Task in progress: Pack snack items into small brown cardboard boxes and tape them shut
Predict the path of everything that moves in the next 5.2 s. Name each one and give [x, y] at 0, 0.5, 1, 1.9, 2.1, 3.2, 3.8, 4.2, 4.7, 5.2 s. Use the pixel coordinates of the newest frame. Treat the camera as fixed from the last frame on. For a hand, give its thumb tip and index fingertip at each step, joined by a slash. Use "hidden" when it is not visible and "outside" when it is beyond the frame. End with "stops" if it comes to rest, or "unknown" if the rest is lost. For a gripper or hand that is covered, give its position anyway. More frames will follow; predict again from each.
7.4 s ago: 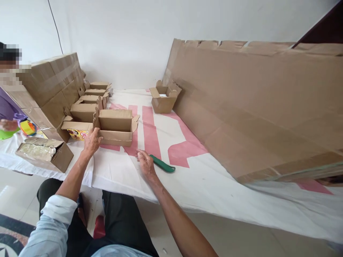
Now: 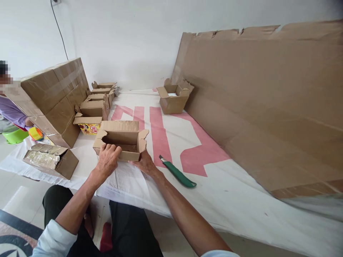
open empty small cardboard box: [121, 141] [86, 133] [86, 131] [86, 136] stops
taped small cardboard box: [51, 160] [51, 160] [51, 160] [51, 160] [51, 160] [49, 168] [75, 176] [97, 176] [99, 176] [100, 175]
left hand: [112, 155]/[120, 155] [81, 143]/[86, 141] [81, 141]/[85, 135] [102, 186]/[107, 178] [94, 188]/[98, 181] [41, 156]/[34, 154] [66, 168]/[63, 161] [76, 175]/[81, 168] [79, 174]/[82, 169] [81, 175]/[85, 167]

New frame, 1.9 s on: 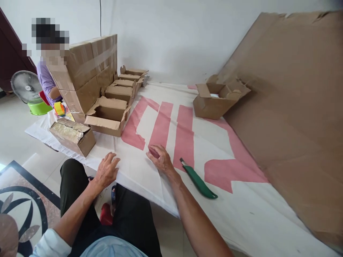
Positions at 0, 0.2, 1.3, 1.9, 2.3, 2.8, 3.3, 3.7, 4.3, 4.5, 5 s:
taped small cardboard box: [73, 136] [73, 136] [72, 139] [94, 152] [115, 158] [117, 158] [117, 157] [113, 160] [111, 162] [109, 164] [107, 164]
green utility knife: [198, 181] [198, 181] [198, 181] [198, 181] [198, 181] [198, 181] [198, 181] [195, 174] [153, 156] [133, 158] [118, 155]
left hand: [114, 168]/[120, 161] [106, 167]/[111, 162] [62, 127]/[56, 124] [85, 143]/[82, 136] [95, 151]/[99, 146] [97, 152]/[99, 148] [99, 152]/[103, 147] [99, 157]/[104, 148] [99, 163]/[104, 149] [99, 164]/[104, 151] [99, 165]/[104, 150]
right hand: [146, 152]/[147, 148] [138, 151]/[139, 145] [122, 156]/[120, 153] [123, 154]/[122, 151] [141, 156]/[139, 154] [142, 160]/[140, 160] [154, 161]/[152, 159] [193, 180]/[198, 178] [157, 158]/[157, 161] [132, 160]/[131, 160] [119, 156]/[116, 157]

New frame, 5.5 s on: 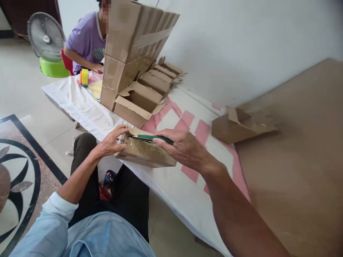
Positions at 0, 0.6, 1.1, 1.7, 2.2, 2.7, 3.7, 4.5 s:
taped small cardboard box: [145, 149] [145, 145] [144, 145] [148, 145] [153, 146] [155, 148] [157, 147] [162, 156]
green utility knife: [154, 138] [157, 131] [156, 131] [178, 134] [203, 143] [230, 157] [191, 169] hidden
left hand: [124, 146]/[133, 134] [122, 144]/[131, 132] [122, 141]/[130, 129] [125, 140]/[133, 130] [126, 140]/[137, 130] [128, 139]/[139, 131] [138, 152]/[143, 121] [140, 161]/[147, 131]
right hand: [153, 139]/[148, 139] [150, 131]/[148, 135] [147, 132]/[148, 135] [169, 134]/[164, 137] [201, 143]/[196, 147] [224, 156]/[218, 159] [187, 172]/[188, 169] [189, 147]/[177, 138]

